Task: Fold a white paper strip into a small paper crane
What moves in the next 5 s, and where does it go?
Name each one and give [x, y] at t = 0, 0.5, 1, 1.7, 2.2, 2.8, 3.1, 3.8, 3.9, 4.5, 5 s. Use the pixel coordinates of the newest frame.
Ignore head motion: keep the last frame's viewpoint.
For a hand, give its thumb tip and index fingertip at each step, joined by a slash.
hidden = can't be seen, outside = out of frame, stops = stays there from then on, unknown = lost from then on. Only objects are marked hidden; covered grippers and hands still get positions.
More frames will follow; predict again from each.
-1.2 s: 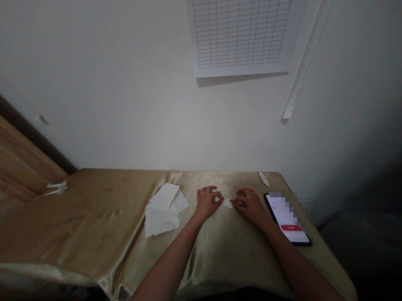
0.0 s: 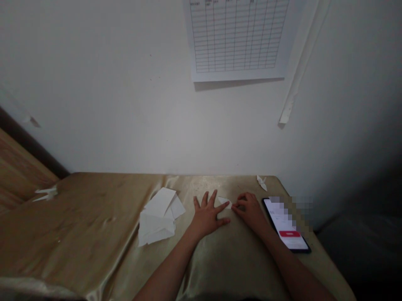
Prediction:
left hand: [230, 222]/[229, 202] [230, 212]/[229, 199] [230, 210]/[226, 197] [230, 211]/[230, 200] [230, 211]/[229, 199] [230, 210]/[228, 198] [231, 211]/[226, 197] [220, 201]/[219, 193] [219, 201]/[219, 198] [218, 198]/[220, 195] [224, 206]/[222, 198]

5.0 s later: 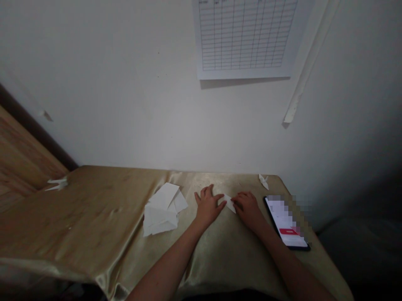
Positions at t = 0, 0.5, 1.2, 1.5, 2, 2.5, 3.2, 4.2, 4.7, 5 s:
left hand: [225, 203]/[224, 195] [226, 206]/[230, 201] [227, 209]/[229, 204] [227, 209]/[226, 206] [228, 215]/[228, 208] [229, 214]/[229, 211] [227, 203]/[227, 203] stops
right hand: [236, 204]/[230, 201] [234, 207]/[231, 203] [237, 205]/[234, 206] [236, 206]/[233, 208] [236, 212]/[232, 213] [235, 213]/[233, 215] [234, 207]/[232, 208] [235, 203]/[233, 204] stops

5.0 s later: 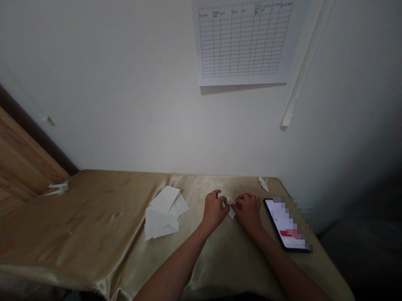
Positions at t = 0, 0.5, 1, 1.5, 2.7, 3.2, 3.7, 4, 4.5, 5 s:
left hand: [227, 206]/[227, 203] [227, 207]/[226, 203] [227, 205]/[228, 201] [226, 206]/[228, 200] [231, 219]/[228, 201] [231, 220]/[227, 201] [229, 208]/[229, 202] [227, 203]/[227, 201] [226, 198]/[228, 200] [228, 203]/[229, 201]

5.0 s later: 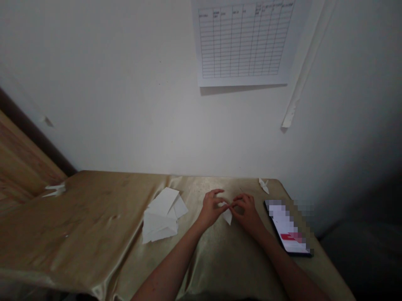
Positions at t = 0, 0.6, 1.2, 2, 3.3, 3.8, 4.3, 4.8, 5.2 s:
left hand: [228, 206]/[229, 204] [223, 197]/[228, 198] [226, 208]/[228, 204] [228, 210]/[225, 210] [227, 214]/[226, 208] [228, 219]/[226, 208] [227, 208]/[227, 209] [230, 208]/[229, 209] [231, 209]/[230, 209]
right hand: [231, 208]/[230, 208] [235, 206]/[233, 207] [237, 202]/[236, 203] [233, 206]/[232, 207] [234, 210]/[233, 208] [233, 216]/[233, 209] [230, 209]/[232, 206] [232, 206]/[233, 205] [234, 203]/[234, 205]

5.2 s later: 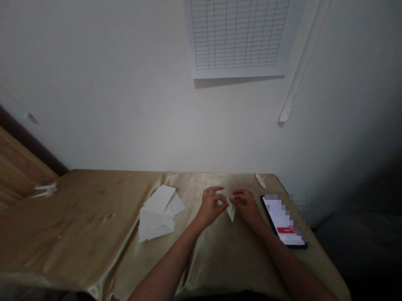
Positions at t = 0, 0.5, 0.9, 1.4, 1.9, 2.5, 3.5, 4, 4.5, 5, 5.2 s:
left hand: [228, 204]/[227, 205] [226, 206]/[226, 205] [226, 206]/[226, 205] [226, 205]/[226, 204] [226, 205]/[225, 205] [226, 206]/[226, 206] [225, 210]/[227, 207] [225, 212]/[226, 210] stops
right hand: [231, 199]/[231, 201] [235, 197]/[233, 195] [235, 199]/[233, 199] [234, 199]/[232, 199] [231, 201]/[231, 202] [233, 200]/[231, 203] [231, 206]/[232, 208] [231, 207]/[232, 204] [233, 208]/[231, 205] stops

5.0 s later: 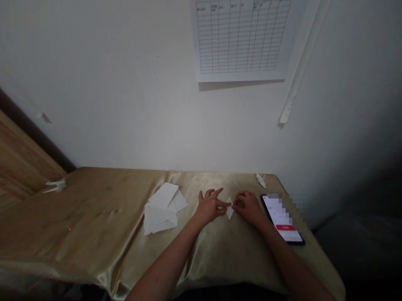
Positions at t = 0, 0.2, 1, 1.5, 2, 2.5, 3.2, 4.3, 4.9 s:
left hand: [226, 211]/[231, 205] [226, 211]/[231, 202] [226, 211]/[230, 197] [226, 209]/[227, 206] [228, 219]/[227, 204] [227, 222]/[228, 205] [224, 212]/[228, 205] [225, 206]/[227, 203] [228, 216]/[228, 204]
right hand: [234, 206]/[234, 205] [235, 206]/[234, 205] [234, 206]/[234, 205] [235, 206]/[233, 205] [235, 206]/[233, 205] [236, 206]/[233, 205] [233, 217]/[232, 205] [236, 207]/[233, 204] [234, 212]/[233, 204]

